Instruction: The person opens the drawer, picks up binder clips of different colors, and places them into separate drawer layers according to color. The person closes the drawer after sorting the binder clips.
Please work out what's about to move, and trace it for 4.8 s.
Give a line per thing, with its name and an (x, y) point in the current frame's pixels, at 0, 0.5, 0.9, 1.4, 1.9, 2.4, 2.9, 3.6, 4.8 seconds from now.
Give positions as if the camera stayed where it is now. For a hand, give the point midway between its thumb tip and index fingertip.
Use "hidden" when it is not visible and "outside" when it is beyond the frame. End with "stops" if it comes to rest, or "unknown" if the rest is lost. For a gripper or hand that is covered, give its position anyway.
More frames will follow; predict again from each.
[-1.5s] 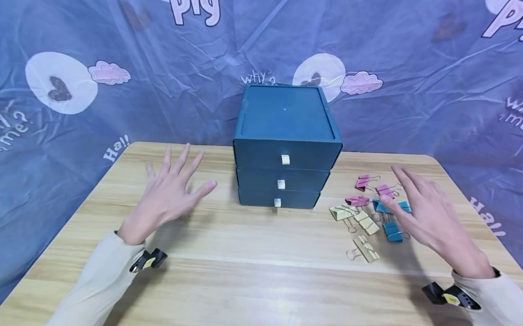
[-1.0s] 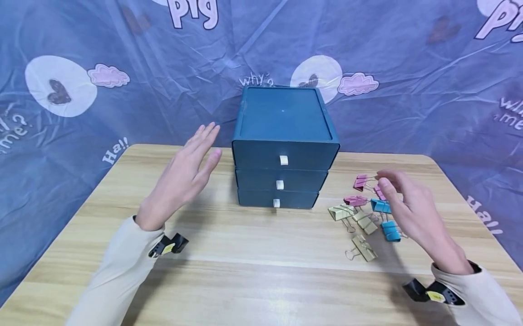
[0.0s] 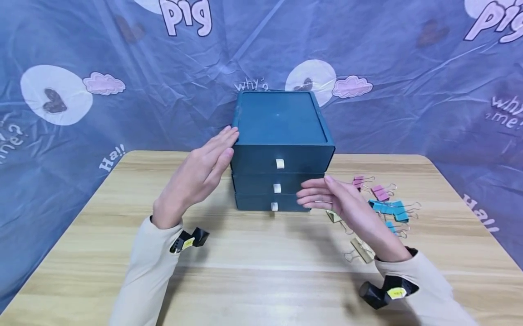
teal top drawer with white pull tab: (282, 160) (282, 160) (282, 160) (282, 160) (282, 159) (281, 159) (282, 161) (282, 164) (284, 177)
right hand: (318, 182) (295, 173) (277, 167) (271, 160) stops

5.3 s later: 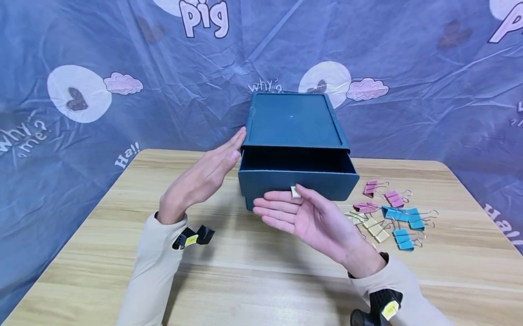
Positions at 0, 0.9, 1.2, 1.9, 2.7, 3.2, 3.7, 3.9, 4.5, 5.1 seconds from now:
teal top drawer with white pull tab: (298, 186) (299, 197) (299, 204) stops
right hand: (284, 190) (287, 208) (287, 215) (299, 233) (374, 262) (380, 258) (381, 258) (382, 259) (383, 259) (375, 258)

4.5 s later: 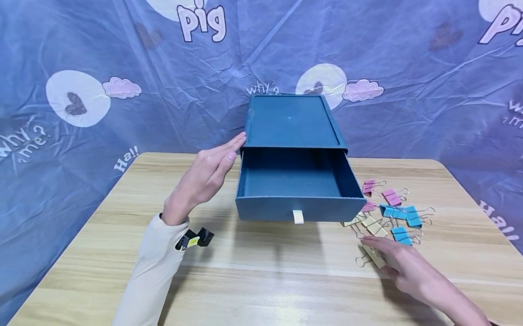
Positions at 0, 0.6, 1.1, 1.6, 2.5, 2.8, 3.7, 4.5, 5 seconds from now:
pale yellow binder clip: (374, 255) (371, 255) (372, 241) (382, 225) (385, 194) (385, 187) (368, 175) (341, 172) (311, 176)
right hand: (381, 256) (374, 256) (379, 244) (391, 229) (397, 196) (397, 190) (380, 177) (350, 176) (315, 179)

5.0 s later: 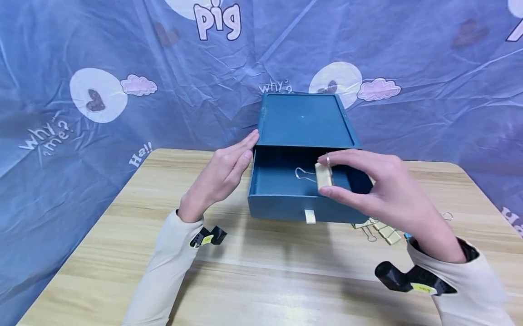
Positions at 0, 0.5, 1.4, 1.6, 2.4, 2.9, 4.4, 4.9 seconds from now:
pale yellow binder clip: (324, 177) (286, 180) (263, 187) stops
right hand: (328, 179) (283, 182) (283, 180) (307, 174) (357, 170) (379, 171) (403, 232) (403, 231)

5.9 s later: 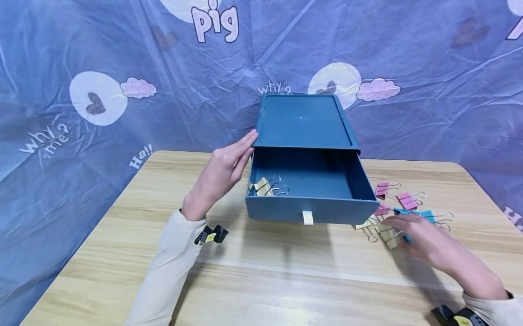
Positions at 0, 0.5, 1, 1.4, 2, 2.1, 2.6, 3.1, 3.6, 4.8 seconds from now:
pale yellow binder clip: (388, 235) (388, 237) (384, 238) (381, 230) (394, 228) (396, 228) (411, 230) (404, 212) (401, 201) (397, 171)
right hand: (402, 234) (402, 235) (392, 240) (388, 233) (401, 231) (404, 232) (417, 233) (414, 217) (412, 210) (405, 178)

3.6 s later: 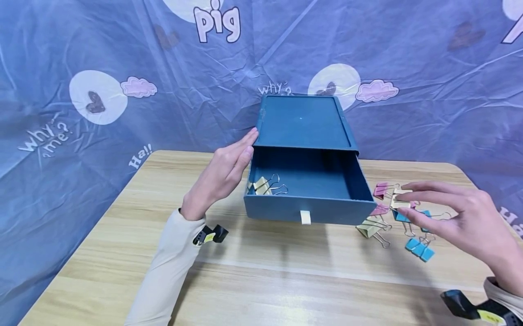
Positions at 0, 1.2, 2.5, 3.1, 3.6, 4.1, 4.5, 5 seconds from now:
pale yellow binder clip: (400, 199) (397, 170) (319, 167) (301, 191) stops
right hand: (411, 209) (405, 177) (327, 175) (313, 173) (353, 171) (380, 179) (386, 196) (384, 218)

